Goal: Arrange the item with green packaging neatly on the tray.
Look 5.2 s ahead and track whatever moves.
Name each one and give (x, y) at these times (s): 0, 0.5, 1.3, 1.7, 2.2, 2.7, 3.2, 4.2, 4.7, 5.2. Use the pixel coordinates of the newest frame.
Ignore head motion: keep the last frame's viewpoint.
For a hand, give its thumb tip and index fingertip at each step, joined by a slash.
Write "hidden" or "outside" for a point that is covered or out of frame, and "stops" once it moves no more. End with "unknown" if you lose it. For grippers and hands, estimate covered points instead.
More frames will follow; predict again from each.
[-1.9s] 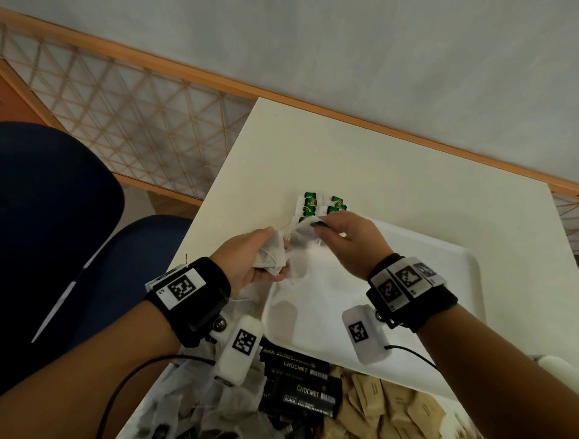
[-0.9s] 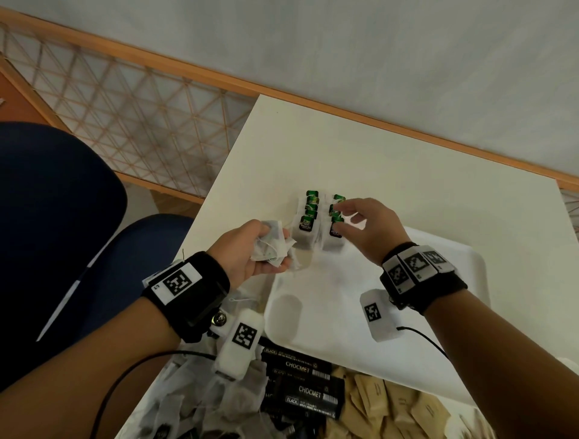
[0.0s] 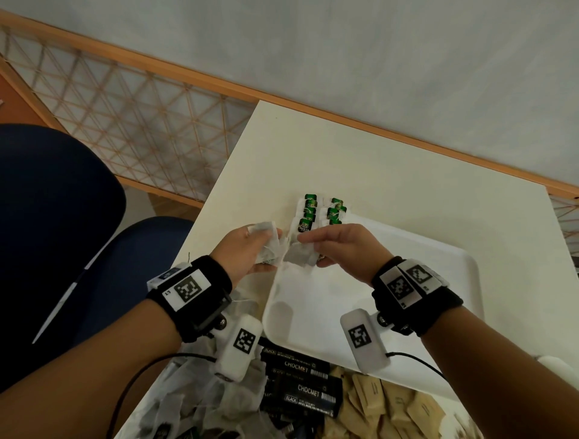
bunch of green-tagged tea bags: (265, 243) (279, 256) (249, 236) (264, 244) (270, 250) (276, 249) (287, 257) hidden hidden hidden
green-tagged tea bag: (300, 252) (296, 237) (301, 250) (302, 239) (303, 238) (305, 237) (305, 237) hidden hidden hidden
green-tagged tea bag: hidden hidden (255, 222) (270, 231) (297, 244) (333, 246) (331, 242) hidden hidden hidden
green-tagged tea bag: hidden hidden hidden hidden hidden hidden (290, 254) (299, 248) stops
green-tagged tea bag: hidden hidden hidden hidden hidden hidden hidden (263, 239) (267, 238) (290, 244)
left hand: (271, 231)/(284, 234) (293, 222)/(303, 242) (256, 221)/(262, 221) (272, 232)/(277, 230) (286, 237)/(293, 241) (278, 238)/(290, 238) (284, 232)/(298, 248) (259, 236)/(267, 219) (258, 229)/(262, 220) (272, 237)/(281, 232)
right hand: (315, 246)/(298, 239) (298, 230)/(311, 249) (307, 238)/(295, 233) (309, 225)/(299, 218) (312, 238)/(308, 235) (341, 239)/(335, 237) (328, 230)/(324, 221) (311, 240)/(302, 238) (311, 236)/(304, 234) (285, 254)/(282, 235)

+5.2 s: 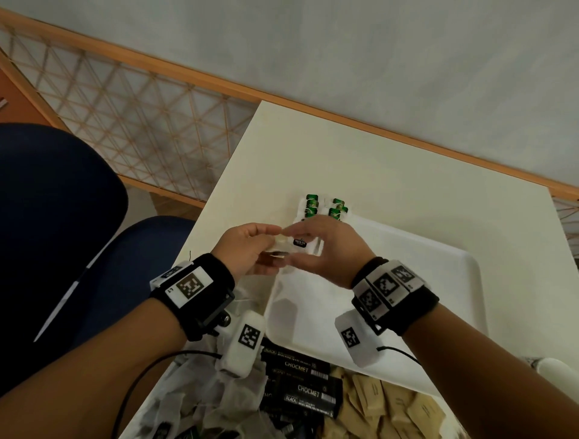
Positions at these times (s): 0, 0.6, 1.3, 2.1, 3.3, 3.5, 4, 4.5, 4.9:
green-tagged tea bag: (291, 244) (325, 250) (328, 246) stops
handful of green-tagged tea bags: hidden hidden hidden hidden (213, 370) (223, 339) (253, 336) (260, 305) (258, 289)
green-tagged tea bag: hidden hidden hidden hidden (259, 358) (271, 355) (277, 341) (279, 309) (286, 307)
left hand: (273, 237)/(282, 232) (292, 256)/(277, 244) (303, 263)/(285, 246) (262, 260)/(259, 249) (218, 366)/(216, 374) (234, 331)/(219, 344) (257, 316)/(276, 306) (277, 286)/(282, 289) (266, 268)/(276, 275)
right hand: (286, 255)/(283, 235) (335, 240)/(330, 240) (328, 254)/(356, 228) (330, 266)/(335, 242) (261, 356)/(256, 349) (272, 349)/(269, 349) (276, 326)/(274, 325) (266, 326)/(276, 287) (273, 303)/(271, 290)

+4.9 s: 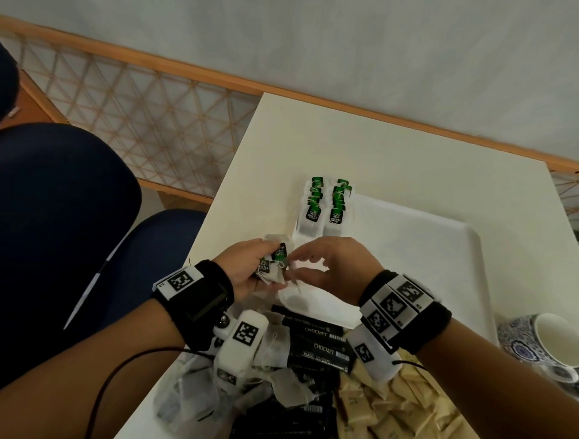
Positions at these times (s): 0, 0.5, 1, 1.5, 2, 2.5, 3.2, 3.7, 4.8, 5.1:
handful of green-tagged tea bags: (273, 262) (250, 244) (261, 250) (263, 245) (260, 242) (271, 246) (282, 253) (286, 258) (279, 273) (281, 270)
green-tagged tea bag: (300, 274) (305, 278) (311, 262) (320, 226) (310, 229) hidden hidden hidden hidden (310, 223)
green-tagged tea bag: hidden hidden hidden hidden hidden hidden (291, 238) (296, 241) (313, 255) (306, 242)
left hand: (280, 241)/(288, 249) (251, 227)/(260, 230) (267, 234)/(271, 238) (265, 227)/(272, 230) (261, 221)/(271, 226) (273, 219)/(287, 229) (284, 224)/(300, 240) (294, 229)/(303, 242) (310, 261)/(312, 256) (308, 249)/(307, 247)
right hand: (288, 269)/(286, 259) (309, 270)/(316, 255) (315, 255)/(307, 252) (334, 217)/(313, 206) (321, 216)/(310, 207) (283, 240)/(280, 221) (305, 227)/(301, 228) (296, 236)/(301, 219) (314, 245)/(303, 251) (312, 241)/(308, 237)

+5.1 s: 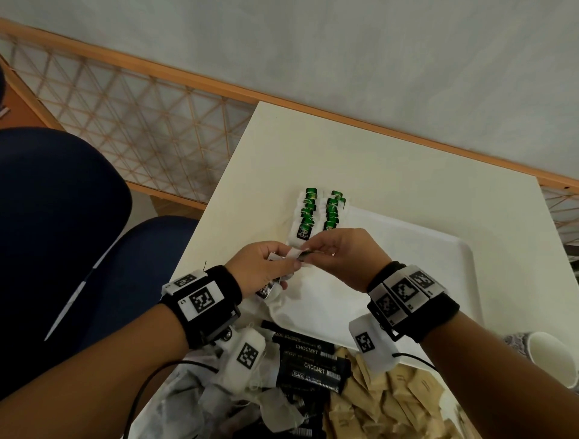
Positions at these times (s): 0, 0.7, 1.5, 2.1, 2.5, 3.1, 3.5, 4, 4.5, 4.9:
handful of green-tagged tea bags: (271, 285) (269, 269) (267, 282) (249, 267) (252, 267) (264, 270) hidden hidden hidden hidden
green-tagged tea bag: (298, 256) (332, 241) hidden hidden hidden hidden hidden hidden hidden hidden
green-tagged tea bag: hidden (278, 252) (286, 251) (298, 261) (301, 247) (301, 245) (301, 245) (301, 243) (301, 243) hidden
green-tagged tea bag: hidden hidden hidden hidden hidden (268, 268) (303, 251) (325, 253) hidden hidden
green-tagged tea bag: hidden hidden hidden hidden hidden hidden (267, 285) (264, 271) (280, 266) (297, 248)
left hand: (299, 263)/(299, 262) (286, 254)/(289, 251) (298, 267)/(293, 250) (256, 235)/(264, 242) (247, 219)/(268, 237) (264, 223)/(285, 243) (299, 258)/(289, 260) (266, 269)/(279, 250) (278, 263)/(292, 248) (276, 254)/(293, 253)
right hand: (304, 255)/(300, 251) (339, 231)/(333, 230) (294, 244)/(291, 244) (302, 255)/(300, 254) (306, 237)/(302, 234) (273, 265)/(269, 258) (307, 239)/(300, 232) (334, 246)/(333, 244) (300, 269)/(299, 247) (310, 239)/(309, 240)

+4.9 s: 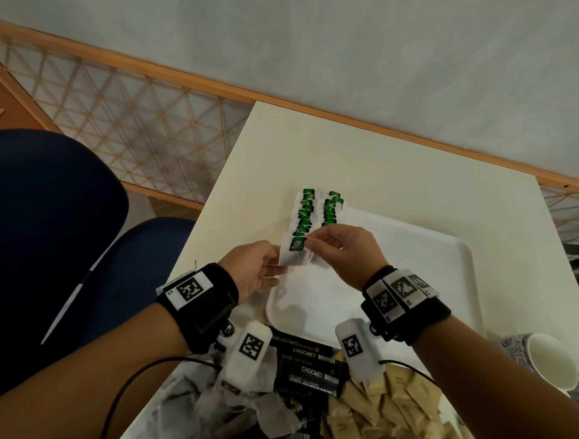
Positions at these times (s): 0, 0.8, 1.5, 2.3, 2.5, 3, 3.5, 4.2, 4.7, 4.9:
cluster of green-tagged tea bags: hidden hidden hidden hidden (240, 382) (253, 373) (242, 343) (250, 280) (265, 265) (265, 266)
green-tagged tea bag: hidden hidden hidden hidden hidden (287, 381) (310, 342) (320, 300) (328, 255) (328, 257)
left hand: (273, 256)/(290, 255) (290, 252)/(280, 235) (287, 241)/(288, 233) (206, 402)/(206, 377) (228, 435)/(246, 364) (253, 384)/(266, 347) (244, 337)/(238, 348) (247, 279)/(251, 280) (260, 263)/(264, 263) (261, 264)/(267, 264)
right hand: (307, 241)/(306, 242) (307, 239)/(309, 239) (329, 256)/(337, 239) outside/(254, 404) outside/(252, 405) (296, 376)/(283, 371) (321, 333)/(308, 328) (326, 285)/(314, 286) (336, 241)/(324, 237) (336, 240)/(329, 237)

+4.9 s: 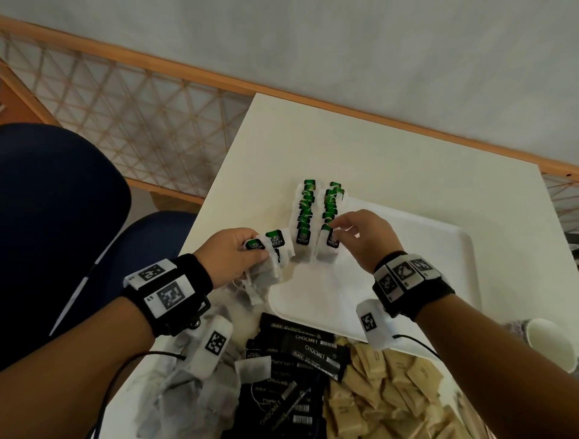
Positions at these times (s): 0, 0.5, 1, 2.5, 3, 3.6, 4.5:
cluster of green-tagged tea bags: (267, 254) (260, 249) (272, 260) (251, 249) (241, 258) (241, 256) (245, 254)
green-tagged tea bag: hidden hidden hidden (256, 297) (254, 299) (251, 298) (292, 255)
left hand: (263, 253)/(269, 253) (256, 248)/(258, 248) (268, 258)/(275, 257) (248, 239)/(257, 235) (243, 248)/(251, 242) (244, 245)/(251, 240) (246, 243)/(254, 239)
right hand: (336, 229)/(329, 227) (315, 267)/(303, 266) (321, 271)/(309, 271) (313, 250)/(308, 239) (261, 291)/(273, 290) (259, 291)/(270, 291) (293, 249)/(289, 251)

